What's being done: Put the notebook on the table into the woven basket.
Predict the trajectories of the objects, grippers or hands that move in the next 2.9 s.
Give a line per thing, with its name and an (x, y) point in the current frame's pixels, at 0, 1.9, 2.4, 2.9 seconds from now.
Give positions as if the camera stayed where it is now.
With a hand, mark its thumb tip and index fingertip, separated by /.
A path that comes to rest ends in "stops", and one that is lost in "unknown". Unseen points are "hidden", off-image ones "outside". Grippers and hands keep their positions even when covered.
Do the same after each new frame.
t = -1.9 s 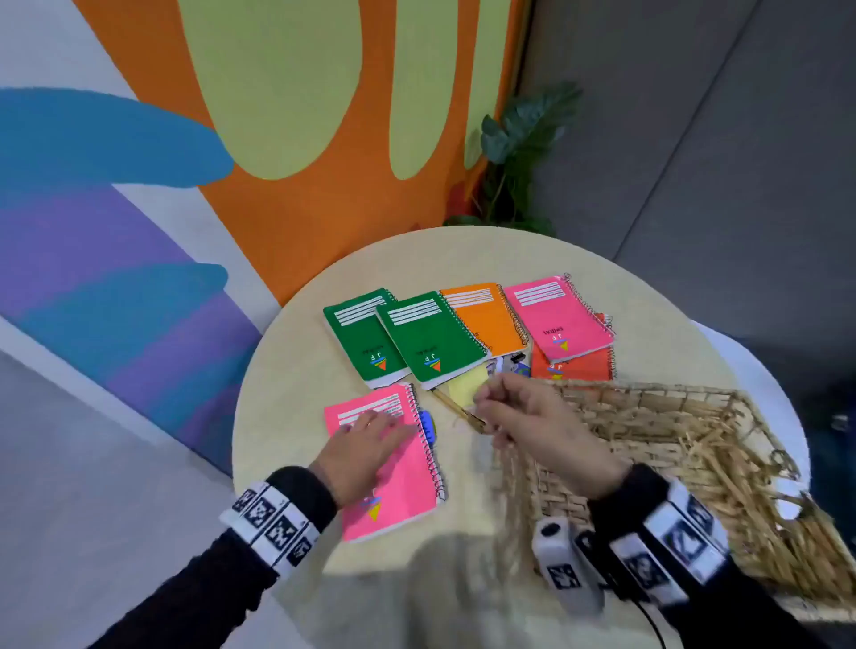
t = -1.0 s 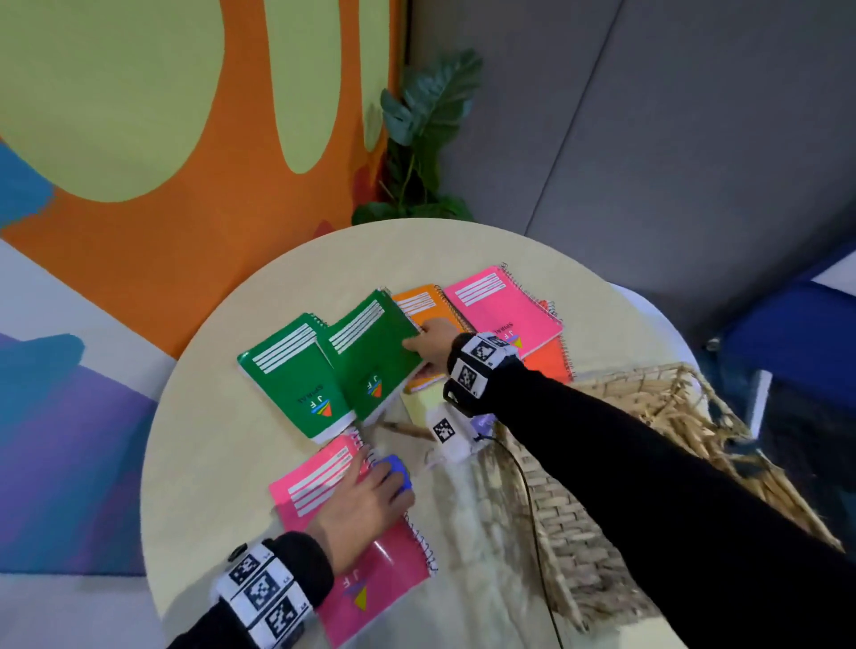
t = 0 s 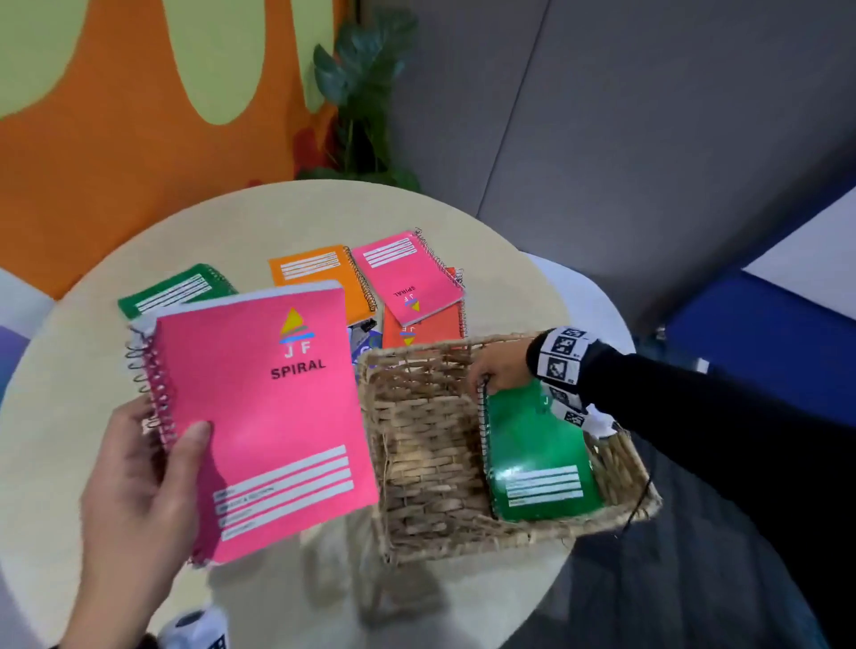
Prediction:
pink spiral notebook: (261, 418) (523, 464) stops
green spiral notebook: (538, 452) hidden (463, 364) (463, 364)
green spiral notebook: (181, 292) (182, 310) (161, 301) (172, 302)
orange spiral notebook: (325, 277) (311, 289) (309, 245) (542, 338)
left hand: (211, 415)/(188, 399) (216, 335)/(258, 294) (139, 261)/(161, 273) (112, 321)/(129, 321)
right hand: (493, 392)/(474, 398) (337, 310)/(348, 312) (343, 229)/(336, 235) (551, 253)/(503, 272)

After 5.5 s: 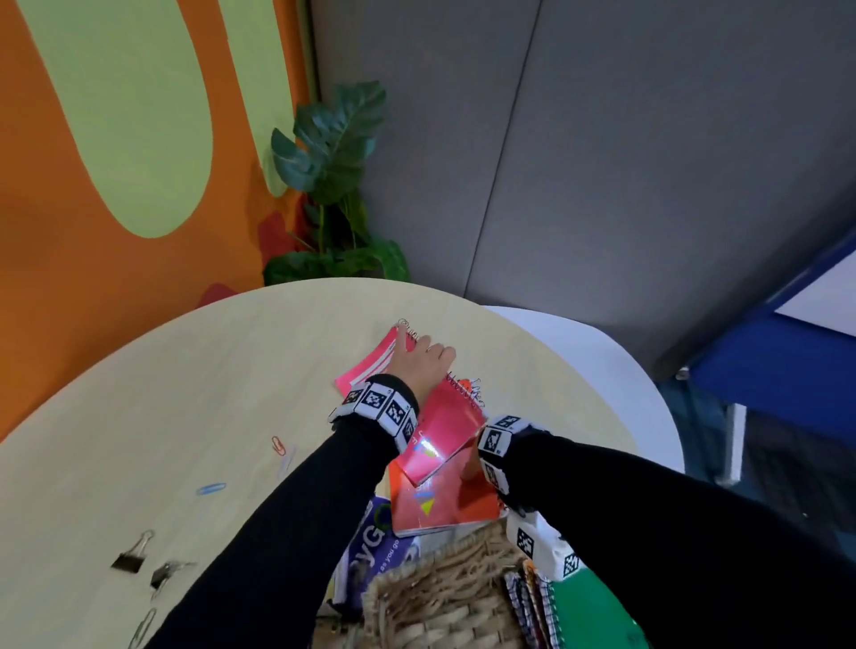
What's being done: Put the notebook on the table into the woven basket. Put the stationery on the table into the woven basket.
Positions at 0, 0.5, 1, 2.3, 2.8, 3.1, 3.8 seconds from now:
pink spiral notebook: hidden (395, 405) outside outside outside stops
red-orange spiral notebook: hidden (453, 497) (646, 621) outside stops
gold pen and pencil bunch: outside outside outside outside outside outside (249, 640)

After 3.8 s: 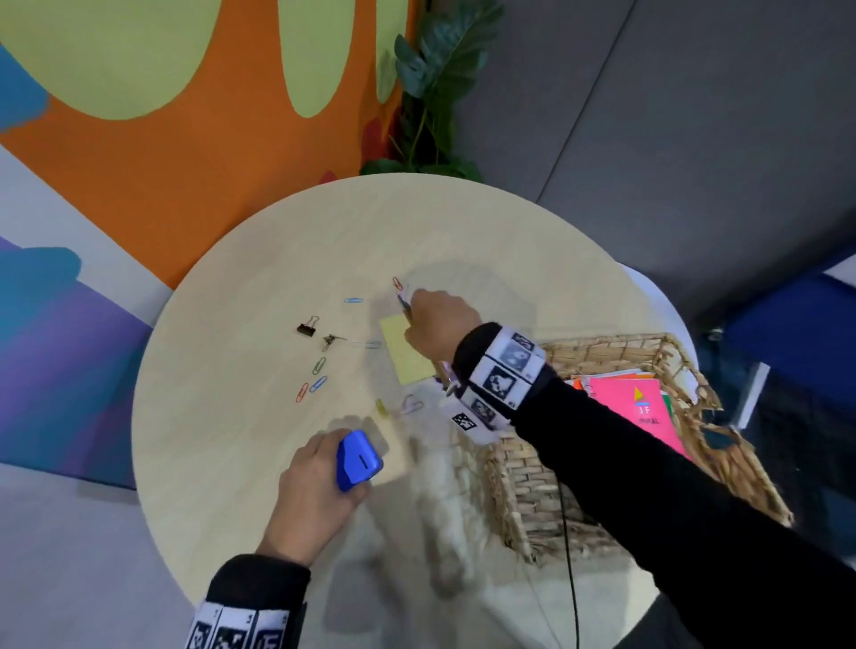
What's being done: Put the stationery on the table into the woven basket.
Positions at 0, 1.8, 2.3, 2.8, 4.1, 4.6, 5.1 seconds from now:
blue plastic hole punch: (357, 459) (517, 424) stops
gold pen and pencil bunch: (425, 341) (570, 445) hidden hidden hidden hidden hidden
white marker with black cap: (470, 336) (470, 336) (453, 325) (442, 317) hidden (550, 459) (550, 459)
left hand: (366, 486)/(354, 442) (558, 384)/(543, 379) (327, 354)/(317, 340) (339, 339)/(333, 324) (536, 424)/(537, 432) (555, 451)/(540, 446) (545, 415)/(539, 427)
right hand: (422, 326)/(420, 323) (622, 388)/(616, 383) (421, 324)/(438, 314) (424, 337)/(455, 317) (540, 450)/(540, 428) (578, 391)/(588, 401) (623, 386)/(624, 390)

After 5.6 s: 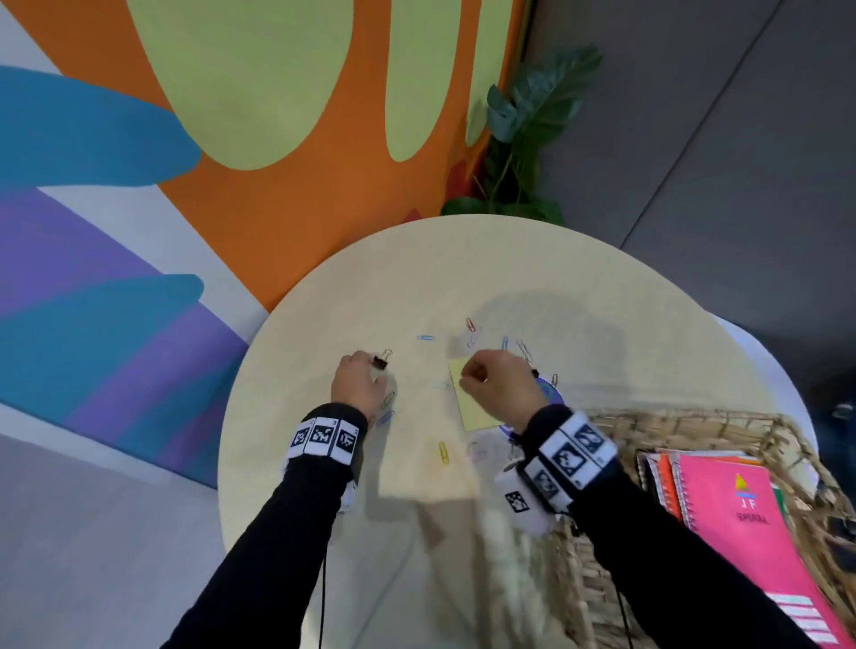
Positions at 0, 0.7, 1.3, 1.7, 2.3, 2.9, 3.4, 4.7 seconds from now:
black binder clip: (380, 361) (358, 355) (461, 444) hidden hidden hidden hidden hidden
left hand: (381, 375)/(372, 361) (364, 355)/(359, 346) (480, 451)/(479, 438) (607, 528)/(602, 508) (604, 587)/(603, 551) (482, 428)/(482, 422) (372, 424)/(370, 426) (419, 457)/(416, 461)
right hand: (468, 377)/(464, 378) (434, 373)/(439, 374) (593, 500)/(589, 502) (602, 524)/(619, 522) (718, 508)/(719, 519) (627, 448)/(618, 453) (403, 417)/(399, 416) (550, 413)/(536, 413)

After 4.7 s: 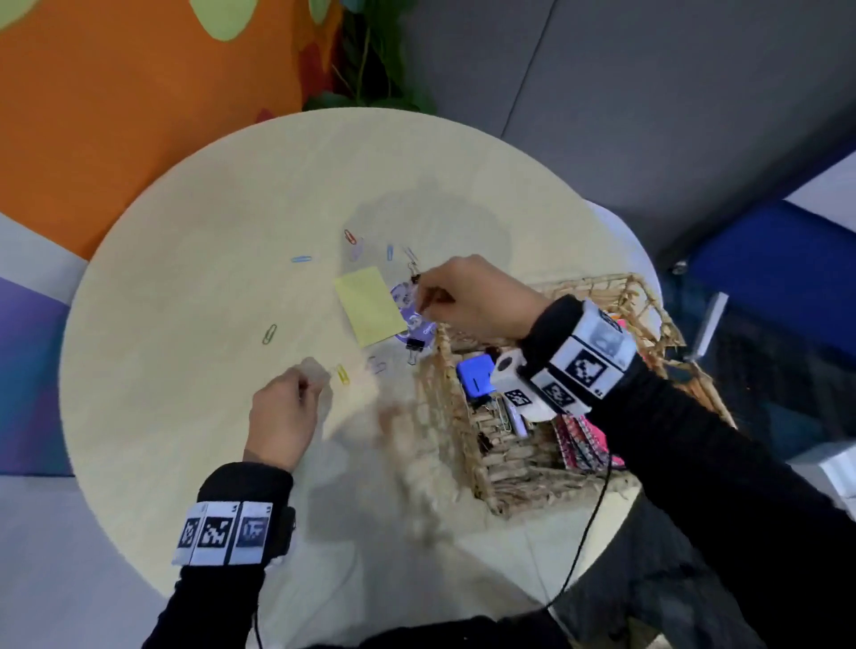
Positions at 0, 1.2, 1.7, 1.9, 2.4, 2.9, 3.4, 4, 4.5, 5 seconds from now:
left hand: (313, 384)/(312, 389) (542, 402)/(536, 406) (303, 327)/(303, 325) (249, 360)/(248, 361) (270, 324)/(265, 332) (296, 313)/(293, 323) (483, 349)/(468, 349) (526, 405)/(517, 393) (540, 396)/(529, 393) (378, 296)/(350, 272)
right hand: (432, 308)/(419, 311) (624, 383)/(630, 392) (393, 353)/(379, 356) (345, 356)/(344, 361) (341, 365)/(347, 369) (423, 332)/(417, 322) (512, 392)/(509, 387) (585, 350)/(586, 363) (621, 375)/(616, 382) (509, 213)/(503, 217)

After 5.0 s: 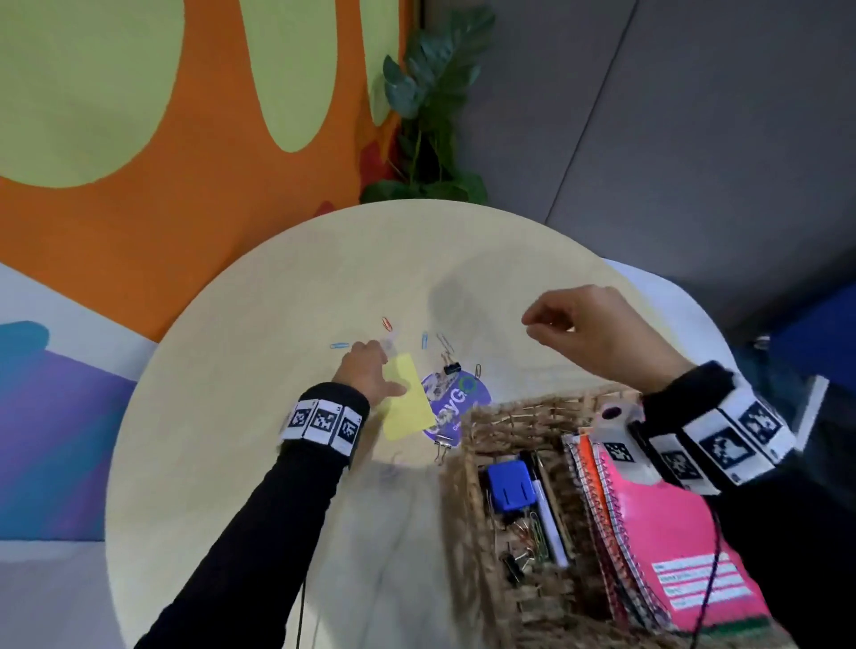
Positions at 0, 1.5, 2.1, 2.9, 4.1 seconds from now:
yellow sticky note pad: (405, 397) (395, 399) (531, 418) (527, 441) (527, 441)
black binder clip: (452, 367) (514, 542) hidden hidden hidden
pink paper clip: (399, 464) (399, 464) (399, 464) (399, 464) (337, 500)
left hand: (406, 390)/(382, 363) (361, 389)/(382, 389) (503, 443)/(499, 425) (375, 491)/(376, 474) (330, 500)/(321, 509)
right hand: (535, 327)/(528, 330) (526, 542)/(516, 542) (571, 429)/(569, 423) (550, 421)/(556, 398) (416, 450)/(431, 428)

